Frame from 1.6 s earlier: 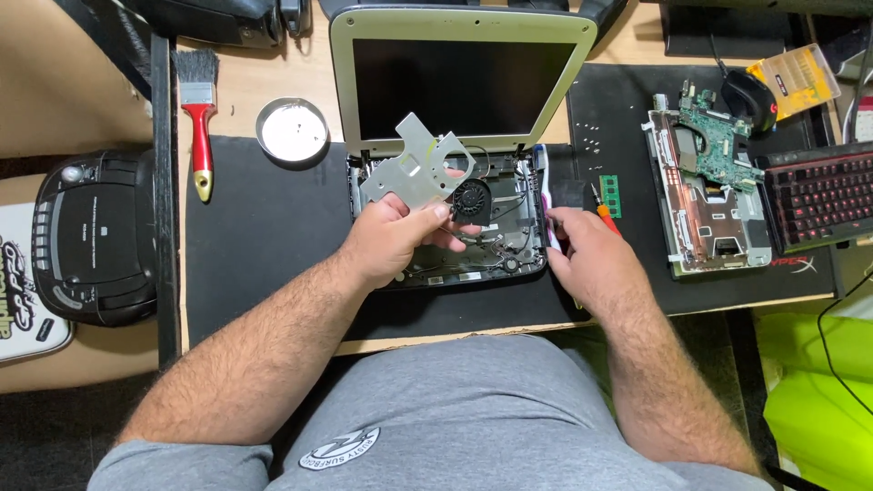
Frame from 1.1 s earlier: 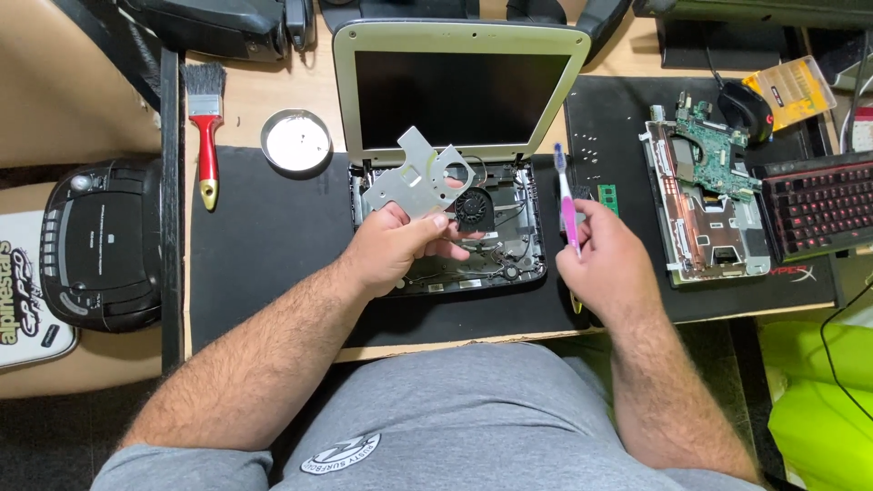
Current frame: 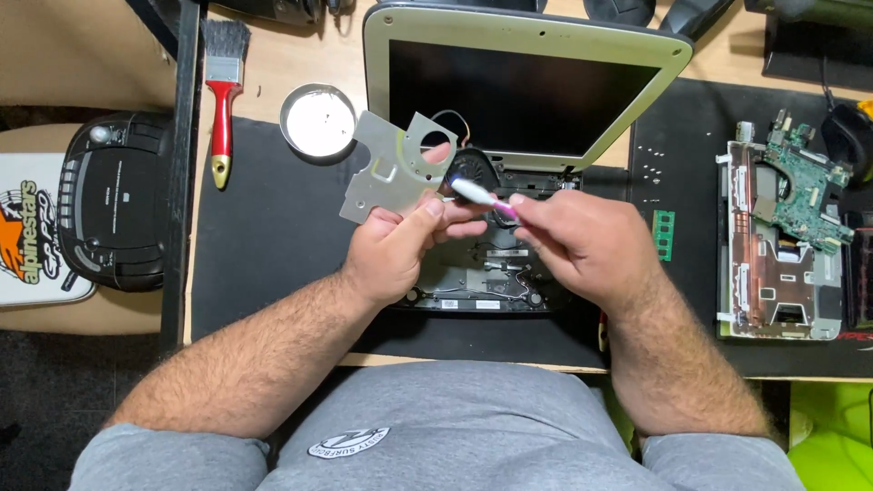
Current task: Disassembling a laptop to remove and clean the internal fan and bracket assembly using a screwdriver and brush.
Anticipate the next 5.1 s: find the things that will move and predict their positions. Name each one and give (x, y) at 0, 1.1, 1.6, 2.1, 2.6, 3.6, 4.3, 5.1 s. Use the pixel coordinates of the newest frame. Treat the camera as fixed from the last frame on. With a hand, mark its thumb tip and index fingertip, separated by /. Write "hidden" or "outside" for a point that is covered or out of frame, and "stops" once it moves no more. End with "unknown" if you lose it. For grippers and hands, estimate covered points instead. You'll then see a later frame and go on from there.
metal bracket and black fan assembly: (409, 172) (411, 170) (415, 182) (459, 218) (454, 220) (377, 170) (383, 170) (371, 168)
pink and white toothbrush: (506, 210) (507, 209) (525, 222) (560, 211) (558, 224) (495, 226) (497, 229) (485, 245)
left hand: (440, 195)/(477, 198) (454, 229)/(473, 203) (454, 257)/(446, 221) (459, 290)/(500, 263) (466, 287)/(501, 265) (430, 198)/(435, 166) (435, 202)/(436, 169) (428, 196)/(429, 164)
right hand: (520, 226)/(510, 202) (517, 224)/(512, 212) (526, 233)/(519, 217) (524, 240)/(529, 201) (523, 247)/(510, 212) (509, 246)/(486, 213) (502, 250)/(491, 216) (495, 269)/(486, 240)

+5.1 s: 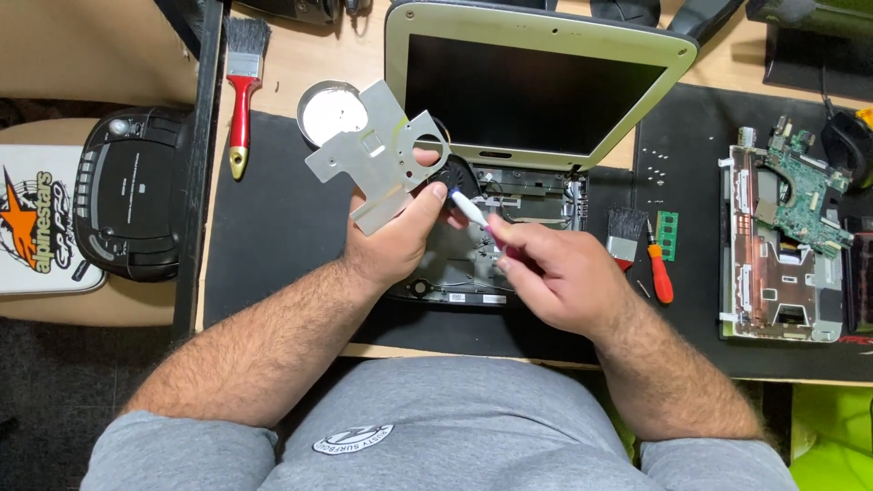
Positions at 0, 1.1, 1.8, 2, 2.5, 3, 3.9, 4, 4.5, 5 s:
left hand: (439, 187)/(441, 156) (444, 187)/(447, 160) (442, 186)/(446, 158) (432, 180)/(437, 155) (439, 185)/(443, 158) (438, 187)/(444, 160) (425, 175)/(430, 151) (430, 177)/(435, 153) (426, 176)/(430, 151) (432, 181)/(437, 155)

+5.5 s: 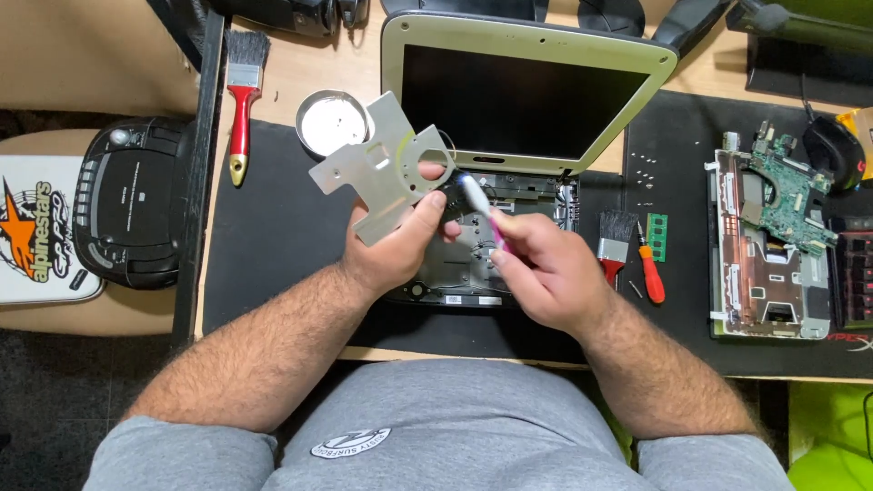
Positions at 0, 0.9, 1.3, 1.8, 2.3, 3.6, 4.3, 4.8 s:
metal bracket and black fan assembly: (390, 169) (390, 172) (389, 165) (381, 163) (401, 174) (391, 170) (446, 204) (442, 198)
pink and white toothbrush: (498, 235) (488, 245) (502, 240) (486, 247) (491, 248) (507, 230) (549, 220) (503, 233)
left hand: (433, 192)/(438, 166) (425, 191)/(430, 166) (436, 193)/(441, 161) (438, 190)/(433, 155) (456, 214)/(452, 154) (445, 199)/(444, 148) (464, 249)/(489, 209) (464, 241)/(479, 217)
right hand: (492, 259)/(482, 226) (486, 272)/(475, 239) (500, 256)/(487, 220) (489, 260)/(483, 234) (495, 262)/(486, 232) (507, 246)/(501, 220) (526, 229)/(536, 209) (511, 238)/(513, 224)

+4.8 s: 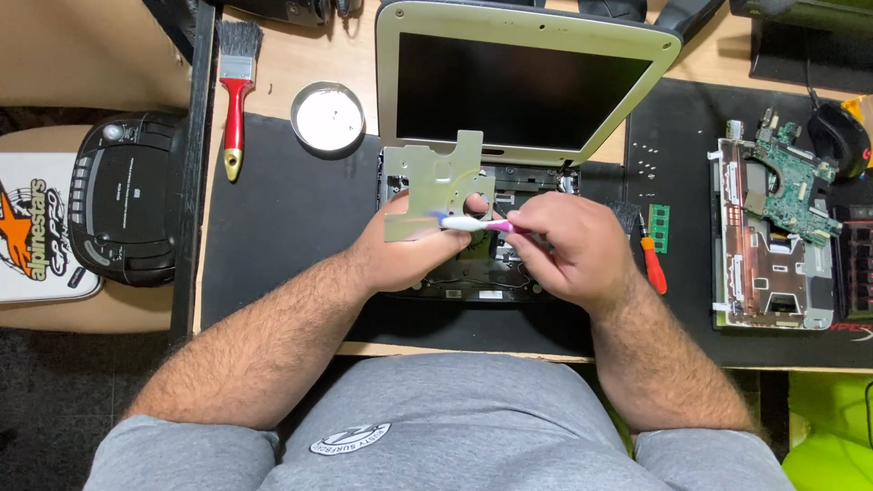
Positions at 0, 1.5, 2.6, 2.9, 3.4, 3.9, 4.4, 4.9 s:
metal bracket and black fan assembly: (439, 191) (430, 184) (436, 180) (443, 186) (456, 191) (452, 186) (450, 181) (464, 194)
pink and white toothbrush: (502, 226) (557, 200) (609, 262) (604, 259) (585, 265) stops
red-handled paintbrush: (626, 218) (626, 218) (626, 218) (626, 218) (626, 218) (626, 218) (626, 218) (645, 287)
left hand: (462, 235)/(478, 210) (467, 226)/(479, 195) (496, 227)/(495, 182) (494, 233)/(498, 192) (480, 244)/(486, 208) (480, 228)/(486, 201) (480, 223)/(480, 196) (487, 230)/(489, 207)
right hand: (510, 231)/(512, 217) (551, 202)/(559, 191) (595, 278)/(604, 243) (592, 272)/(599, 238) (542, 279)/(567, 230) (654, 238)/(655, 221) (622, 288)/(627, 266) (651, 284)/(627, 265)

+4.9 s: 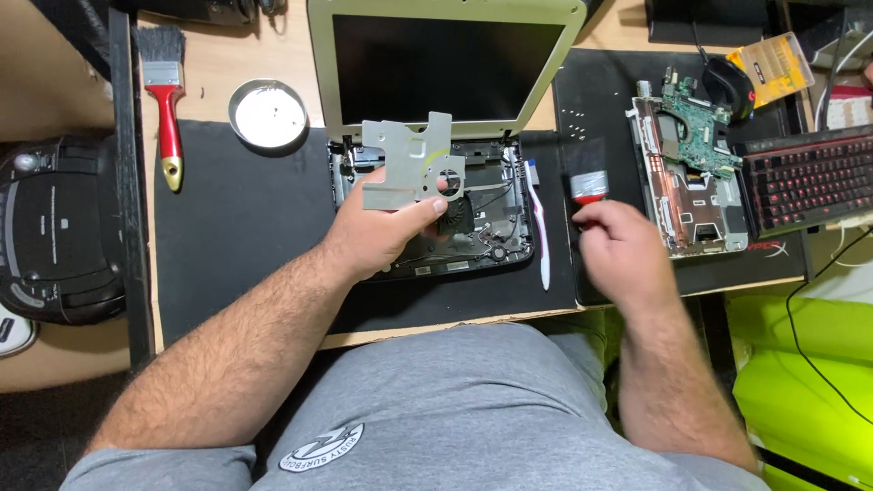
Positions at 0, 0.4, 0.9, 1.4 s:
red-handled paintbrush: (591, 202) (562, 269) (479, 264) (463, 272)
left hand: (445, 202)/(443, 181) (443, 203)/(439, 188) (443, 204)/(441, 192) (441, 191)/(434, 230)
right hand: (597, 233)/(575, 220) (556, 294)/(570, 272) (513, 298)/(528, 265) (493, 297)/(498, 281)

